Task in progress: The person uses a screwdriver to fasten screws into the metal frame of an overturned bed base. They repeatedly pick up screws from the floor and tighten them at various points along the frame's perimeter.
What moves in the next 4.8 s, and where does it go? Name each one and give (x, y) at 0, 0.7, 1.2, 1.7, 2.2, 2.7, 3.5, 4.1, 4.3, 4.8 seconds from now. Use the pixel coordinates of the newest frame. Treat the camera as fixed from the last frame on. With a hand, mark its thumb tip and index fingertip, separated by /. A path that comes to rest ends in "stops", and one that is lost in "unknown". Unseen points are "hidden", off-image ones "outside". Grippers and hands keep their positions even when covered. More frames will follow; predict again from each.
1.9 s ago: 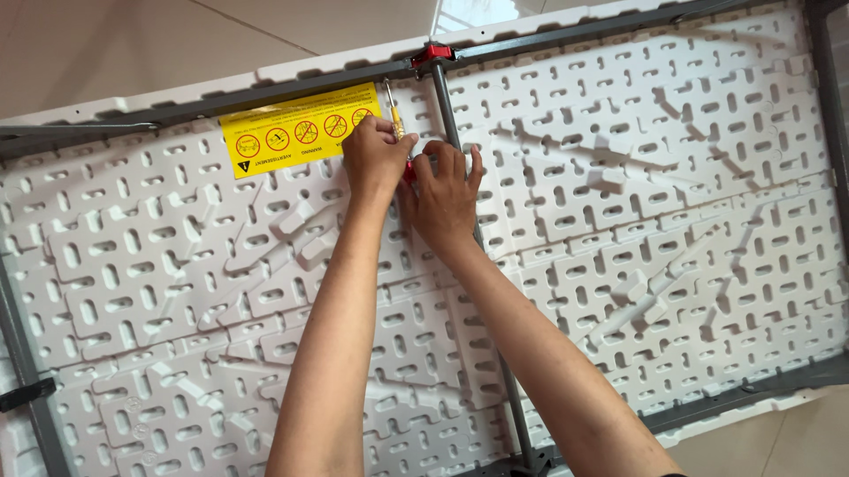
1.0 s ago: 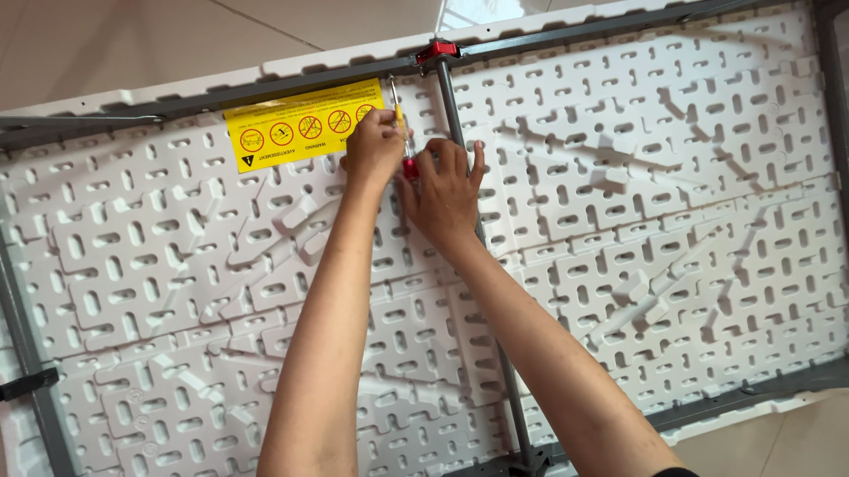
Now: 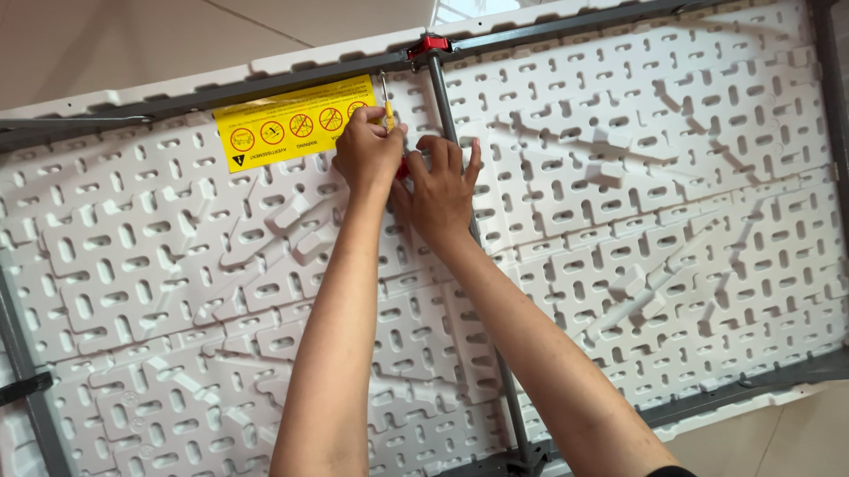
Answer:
left hand: (402, 127)/(381, 114) (396, 125)/(391, 123) (394, 115)/(395, 115) (397, 130)/(388, 113) (396, 128)/(388, 110) (398, 129)/(388, 110) (397, 126)/(386, 106) (400, 128)/(387, 128) stops

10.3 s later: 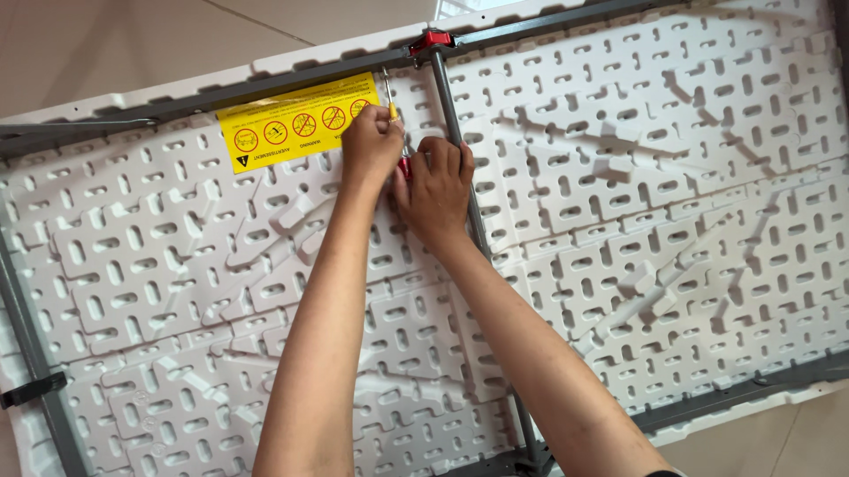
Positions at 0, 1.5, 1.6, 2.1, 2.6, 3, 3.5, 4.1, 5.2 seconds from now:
small metal screw: (385, 72) (385, 72) (385, 72) (385, 72) (385, 72) (385, 72) (383, 73) (383, 75) (468, 156)
left hand: (399, 120)/(391, 117) (407, 125)/(388, 125) (402, 121)/(389, 120) (385, 112)/(383, 106) (389, 120)/(382, 113) (400, 119)/(385, 111) (397, 111)/(382, 63) (380, 105)/(380, 81) (458, 149)/(454, 142)
right hand: (398, 172)/(414, 159) (399, 177)/(412, 160) (402, 177)/(411, 156) (393, 178)/(409, 165) (387, 180)/(414, 167) (397, 173)/(413, 160) (395, 175)/(414, 154) (408, 177)/(404, 160) (481, 166)/(467, 165)

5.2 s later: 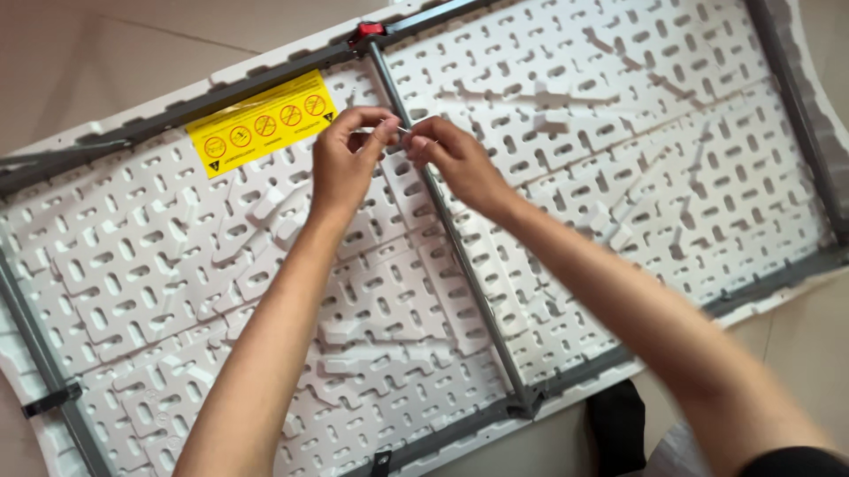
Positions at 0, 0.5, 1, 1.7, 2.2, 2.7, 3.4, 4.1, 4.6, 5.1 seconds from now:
yellow and clear screwdriver with red cap: (342, 135) (342, 135) (342, 135) (342, 135) (342, 135) (342, 135) (358, 126) (262, 186) (214, 169) (211, 156)
small metal screw: (402, 130) (677, 204) (835, 329) outside hidden hidden hidden hidden hidden hidden
left hand: (392, 126)/(390, 121) (676, 205)/(676, 198) (843, 325)/(843, 315) (745, 250)/(761, 231) (512, 201)/(521, 177) (303, 273)/(303, 234) (299, 256)/(252, 202) (267, 209)/(266, 209) (224, 194)/(204, 187) (217, 176)/(196, 172)
right hand: (416, 138)/(407, 141) (683, 213)/(679, 211) (836, 333)/(830, 328) outside (711, 248)/(723, 239) (462, 237)/(460, 203) (343, 169)/(334, 147) (276, 234)/(284, 211) (329, 205)/(314, 170) (326, 198)/(311, 164)

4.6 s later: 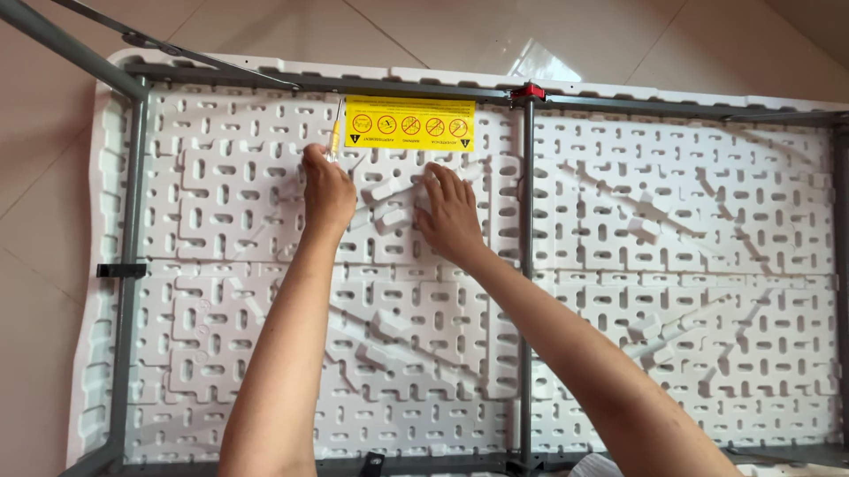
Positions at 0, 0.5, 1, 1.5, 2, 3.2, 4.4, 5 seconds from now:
left hand: (336, 165)/(325, 152) (335, 147)/(321, 137) (339, 150)/(331, 135) (339, 150)/(331, 135) (342, 148)/(330, 130) (346, 132)/(323, 129) (345, 133)/(324, 128) (337, 134)/(328, 133)
right hand: (421, 212)/(425, 178) (422, 205)/(423, 172) (421, 204)/(423, 171) (421, 203)/(422, 171) (418, 203)/(420, 171) (327, 163)/(339, 161) (323, 164)/(338, 159) (323, 170)/(339, 156)

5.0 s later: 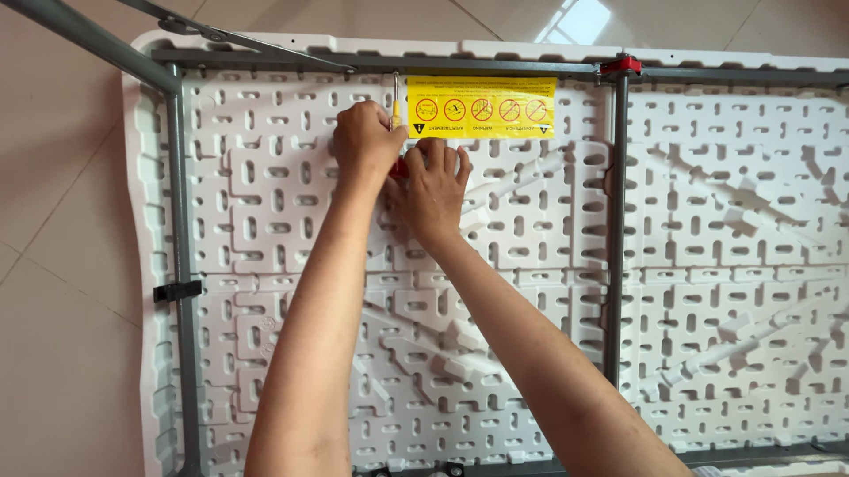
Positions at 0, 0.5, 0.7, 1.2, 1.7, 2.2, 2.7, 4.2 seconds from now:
left hand: (400, 129)/(388, 128) (401, 130)/(388, 128) (400, 125)/(391, 127) (396, 124)/(386, 122) (399, 128)/(387, 126) (400, 133)/(385, 127) (403, 133)/(381, 121) (397, 122)/(376, 95)

